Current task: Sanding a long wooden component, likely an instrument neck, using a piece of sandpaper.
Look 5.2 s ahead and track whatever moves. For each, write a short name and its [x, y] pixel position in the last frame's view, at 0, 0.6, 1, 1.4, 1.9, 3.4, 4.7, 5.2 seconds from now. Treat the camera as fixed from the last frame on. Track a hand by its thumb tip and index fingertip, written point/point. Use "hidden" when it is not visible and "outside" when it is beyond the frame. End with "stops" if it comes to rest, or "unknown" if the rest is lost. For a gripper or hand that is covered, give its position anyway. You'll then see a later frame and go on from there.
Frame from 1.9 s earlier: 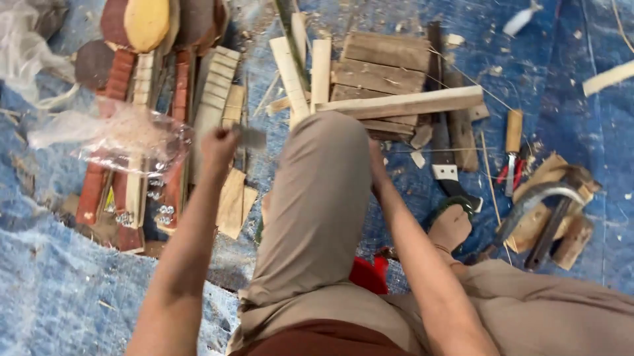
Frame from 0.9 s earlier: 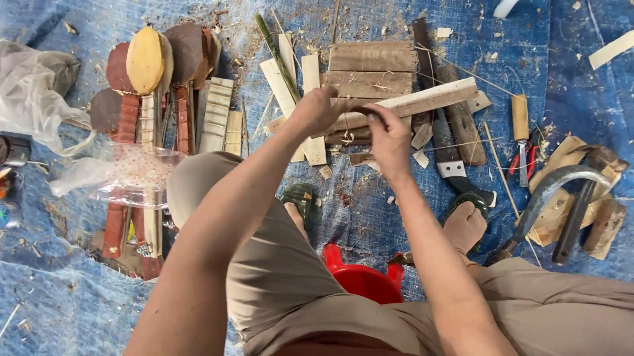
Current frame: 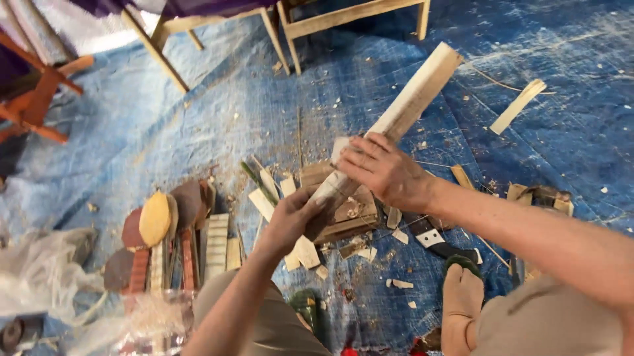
long wooden instrument neck: [384, 133] [370, 146] [361, 139] [357, 151] [378, 160] [338, 204] [339, 211] [340, 205]
piece of red-brown sandpaper: [343, 150] [362, 153] [343, 164] [369, 130] [487, 107] [370, 127] [333, 185] [346, 170]
left hand: [326, 201]/[331, 194] [328, 198]/[333, 201] [316, 197]/[323, 197] [319, 204]/[328, 200] [324, 219]/[329, 209] [354, 204]/[359, 205] [353, 226]/[356, 217] [344, 225]/[350, 204]
right hand: [358, 165]/[341, 159] [379, 164]/[364, 157] [360, 174]/[348, 165] [376, 137]/[370, 130] [484, 116]/[473, 105] [383, 148]/[369, 144] [352, 197]/[338, 193] [355, 185]/[346, 181]

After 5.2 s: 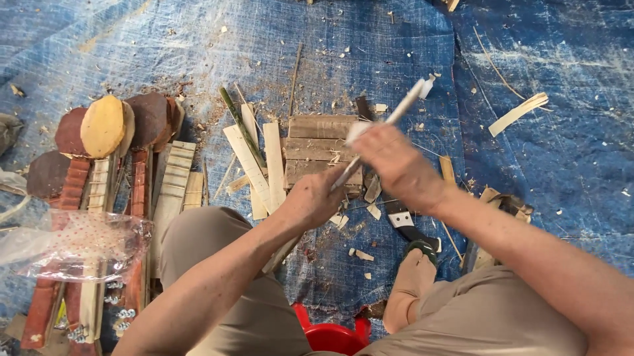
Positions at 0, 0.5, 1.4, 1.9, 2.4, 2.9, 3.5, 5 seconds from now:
long wooden instrument neck: [349, 173] [348, 170] [345, 172] [341, 169] [346, 150] [352, 177] [347, 175] [355, 185]
piece of red-brown sandpaper: [360, 134] [376, 122] [424, 94] [411, 91] [340, 148] [416, 94] [370, 131] [431, 80]
left hand: [340, 194]/[350, 172] [338, 193]/[345, 166] [339, 192]/[334, 139] [338, 188]/[328, 133] [339, 183]/[327, 126] [354, 186]/[355, 163] [348, 174]/[360, 167] [351, 175]/[372, 175]
right hand: [366, 154]/[356, 147] [376, 141]/[363, 135] [428, 121]/[411, 112] [408, 118]/[396, 113] [347, 173]/[333, 163] [423, 123]/[409, 110] [388, 149]/[365, 141] [424, 113]/[416, 101]

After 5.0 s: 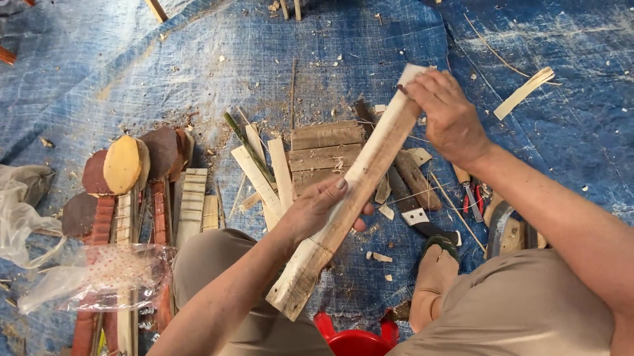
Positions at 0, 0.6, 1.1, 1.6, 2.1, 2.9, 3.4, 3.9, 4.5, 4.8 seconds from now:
long wooden instrument neck: [352, 190] [350, 194] [342, 189] [328, 186] [345, 198] [338, 190] [339, 198] [346, 199] [296, 138] [259, 131]
piece of red-brown sandpaper: [412, 78] [407, 83] [370, 102] [328, 161] [409, 90] [344, 140] [338, 158] [364, 136] [409, 135] [366, 159]
left hand: [346, 181]/[368, 178] [340, 186]/[356, 173] [334, 180]/[351, 170] [326, 174]/[347, 179] [366, 211]/[354, 179] [359, 203]/[344, 172] [363, 206]/[343, 177] [359, 209]/[350, 186] [303, 157]/[300, 149] [300, 150]/[294, 145]
right hand: [410, 110]/[402, 100] [407, 107]/[397, 97] [368, 131]/[360, 128] [345, 187]/[326, 178] [420, 114]/[403, 103] [360, 161]/[346, 151] [359, 173]/[339, 166] [370, 166]/[353, 158] [417, 135]/[403, 118] [377, 156]/[365, 133]

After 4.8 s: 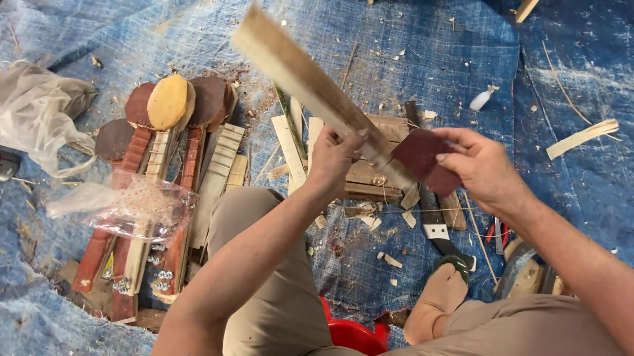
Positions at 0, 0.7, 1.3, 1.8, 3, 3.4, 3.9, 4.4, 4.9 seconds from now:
long wooden instrument neck: [327, 103] [388, 142] [427, 149] [415, 140] [413, 164] [413, 166] [412, 163] [408, 150] [410, 154]
piece of red-brown sandpaper: [426, 159] [466, 172] [471, 152] [411, 143] [483, 104] [504, 93] [473, 105] [408, 153] [446, 134]
left hand: [363, 132]/[357, 127] [406, 180]/[407, 169] [391, 180]/[388, 173] [396, 186]/[384, 175] [392, 192]/[380, 185] [395, 192]/[381, 188] [391, 190]/[384, 182] [387, 187]/[378, 180] [392, 185]/[383, 180]
right hand: [440, 160]/[433, 133] [467, 151]/[474, 146] [480, 137]/[491, 108] [415, 177]/[400, 165] [463, 135]/[452, 126] [482, 125]/[477, 115] [467, 137]/[454, 133] [420, 153]/[417, 155] [476, 149]/[464, 126]

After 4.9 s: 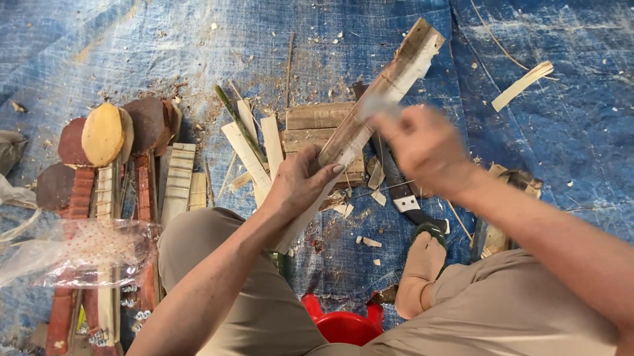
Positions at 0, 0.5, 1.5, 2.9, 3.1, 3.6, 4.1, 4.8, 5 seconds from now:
long wooden instrument neck: [355, 133] [356, 119] [340, 73] [356, 82] [355, 81] [361, 87] [364, 93] [350, 92] [311, 81]
piece of red-brown sandpaper: [378, 107] [350, 131] [390, 120] [380, 120] [385, 95] [386, 93] [388, 88] [385, 100] [395, 94]
left hand: [344, 167]/[336, 164] [349, 163]/[340, 161] [318, 114]/[325, 104] [341, 120]/[344, 97] [341, 117]/[345, 93] [348, 117]/[351, 91] [354, 126]/[354, 101] [337, 109]/[343, 88] [296, 91]/[306, 75]
right hand: [410, 116]/[393, 95] [371, 139]/[354, 133] [410, 125]/[384, 87] [379, 108]/[370, 103] [377, 109]/[369, 105] [376, 113]/[371, 110] [377, 113]/[377, 113] [385, 128]/[377, 130] [391, 122]/[382, 126]

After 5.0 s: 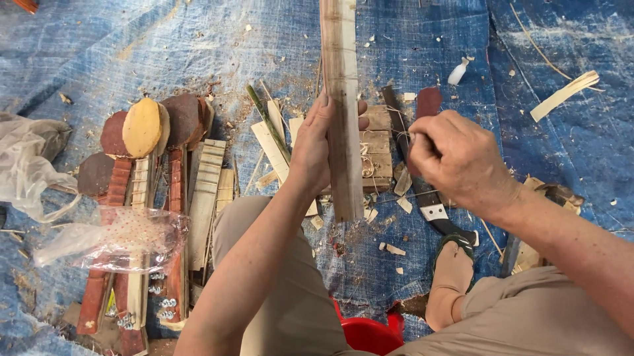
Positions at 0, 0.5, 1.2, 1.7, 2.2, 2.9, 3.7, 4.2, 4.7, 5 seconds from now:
long wooden instrument neck: [342, 89] [385, 102] [411, 113] [418, 117] [419, 136] [415, 109] [413, 113] [411, 129] [404, 115] [405, 116]
piece of red-brown sandpaper: [428, 105] [446, 82] [449, 101] [472, 86] [443, 116] [474, 104] [440, 91] [443, 81] [431, 94] [433, 92]
left hand: [327, 98]/[337, 83] [364, 127]/[383, 117] [377, 140]/[393, 132] [388, 148]/[401, 146] [399, 175]/[407, 166] [396, 158]/[399, 129] [400, 161]/[395, 129] [403, 170]/[399, 135] [399, 158]/[395, 124] [396, 162]/[393, 126]
right hand: [422, 133]/[413, 136] [457, 113]/[459, 86] [448, 109]/[438, 103] [466, 112]/[464, 117] [436, 131]/[440, 126] [490, 119]/[479, 69] [426, 110]/[423, 105] [435, 106]/[434, 105] [420, 114]/[416, 109] [421, 112]/[420, 111]

